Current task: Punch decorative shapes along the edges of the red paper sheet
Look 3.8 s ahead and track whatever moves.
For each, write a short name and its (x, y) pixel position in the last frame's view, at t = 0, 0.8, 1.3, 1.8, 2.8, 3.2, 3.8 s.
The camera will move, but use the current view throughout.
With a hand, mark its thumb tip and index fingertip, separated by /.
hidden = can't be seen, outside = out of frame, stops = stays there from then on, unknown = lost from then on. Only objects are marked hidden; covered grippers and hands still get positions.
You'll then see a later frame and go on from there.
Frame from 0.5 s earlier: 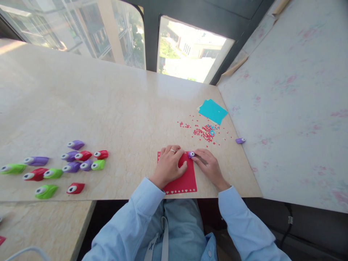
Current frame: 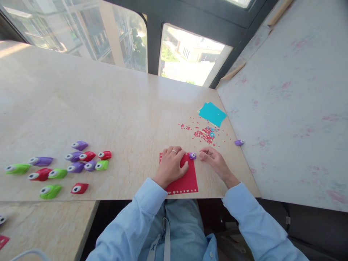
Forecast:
left hand: (186, 163)/(186, 156) (183, 160)/(186, 155) (173, 153)/(178, 150) (174, 156)/(180, 155) (173, 155)/(178, 154) (173, 155)/(179, 155) (171, 157)/(176, 156)
right hand: (201, 153)/(200, 153) (194, 156)/(199, 156) (193, 155)/(198, 155) (193, 155)/(197, 155) (191, 155)/(198, 156) (191, 156)/(199, 155) (193, 157)/(191, 147)

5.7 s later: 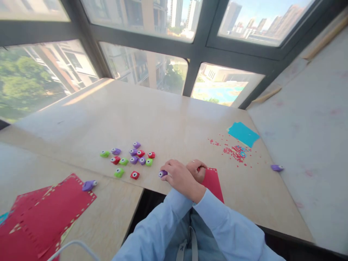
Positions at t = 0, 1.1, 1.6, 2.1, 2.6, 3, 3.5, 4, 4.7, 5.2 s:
small purple craft punch: (163, 174) (150, 165) stops
small purple craft punch: (277, 168) (277, 168) (276, 165) (273, 168) (241, 171) (222, 172) stops
right hand: (161, 179)/(160, 176) (194, 167)/(191, 167) (269, 169)/(274, 161) (268, 168)/(265, 164) (240, 173)/(236, 165) (223, 174)/(220, 167) (224, 174)/(220, 168) (226, 176)/(221, 170) (225, 175)/(220, 168) (226, 174)/(220, 167)

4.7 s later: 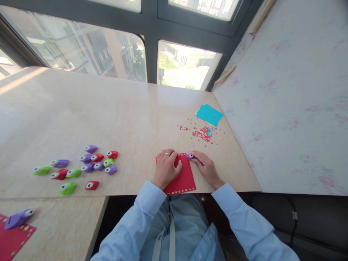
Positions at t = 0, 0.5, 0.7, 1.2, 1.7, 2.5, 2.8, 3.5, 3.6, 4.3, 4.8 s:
red paper sheet: (179, 175) (179, 175) (179, 175) (179, 175) (179, 175) (178, 172) (178, 168) (178, 169) (178, 170) (178, 175) (178, 176)
right hand: (194, 159)/(189, 153) (194, 158)/(189, 152) (194, 160)/(189, 154) (192, 161)/(187, 155) (192, 162)/(186, 155) (193, 162)/(189, 156) (193, 162)/(188, 154) (192, 161)/(188, 153) (192, 161)/(188, 154) (192, 158)/(199, 164) (188, 158)/(198, 154)

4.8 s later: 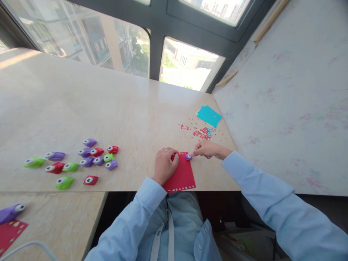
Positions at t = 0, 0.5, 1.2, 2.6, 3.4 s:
small purple craft punch: (189, 157) (188, 158) (188, 157) (190, 157) (211, 135)
right hand: (189, 156)/(199, 153) (189, 157)/(198, 152) (188, 158)/(196, 155) (189, 161)/(189, 155) (210, 135)/(208, 138)

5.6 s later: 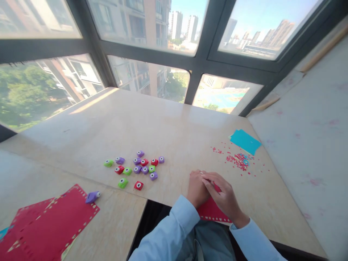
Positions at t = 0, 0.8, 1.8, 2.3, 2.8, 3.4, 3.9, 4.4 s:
red paper sheet: (212, 203) (214, 197) (211, 189) (223, 199) (226, 193) stops
small purple craft punch: (154, 176) (154, 176) (154, 176) (154, 176) (154, 176) (154, 177) (163, 177) (187, 173)
left hand: (210, 181)/(211, 184) (209, 182)/(212, 179) (202, 203)/(201, 188) (214, 214)/(216, 198) (162, 185)/(160, 176) (152, 180)/(152, 175) (167, 178)/(160, 177) (192, 172)/(184, 167)
right hand: (207, 181)/(202, 178) (246, 190)/(240, 187) (247, 194)/(242, 191) (240, 194)/(236, 190) (231, 196)/(232, 185) (232, 196)/(232, 187) (232, 194)/(232, 186) (226, 192)/(241, 181)

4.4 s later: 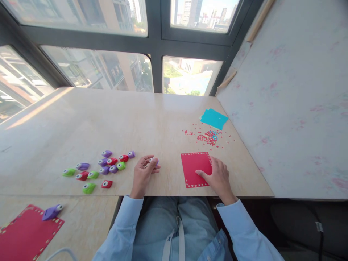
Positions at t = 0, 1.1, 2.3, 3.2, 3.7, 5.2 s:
small purple craft punch: (155, 162) (169, 165) (173, 159) stops
left hand: (157, 159)/(154, 157) (170, 167)/(170, 162) (169, 162)/(170, 157) stops
right hand: (197, 170)/(210, 156) (209, 168)/(208, 160) (203, 163)/(201, 162) stops

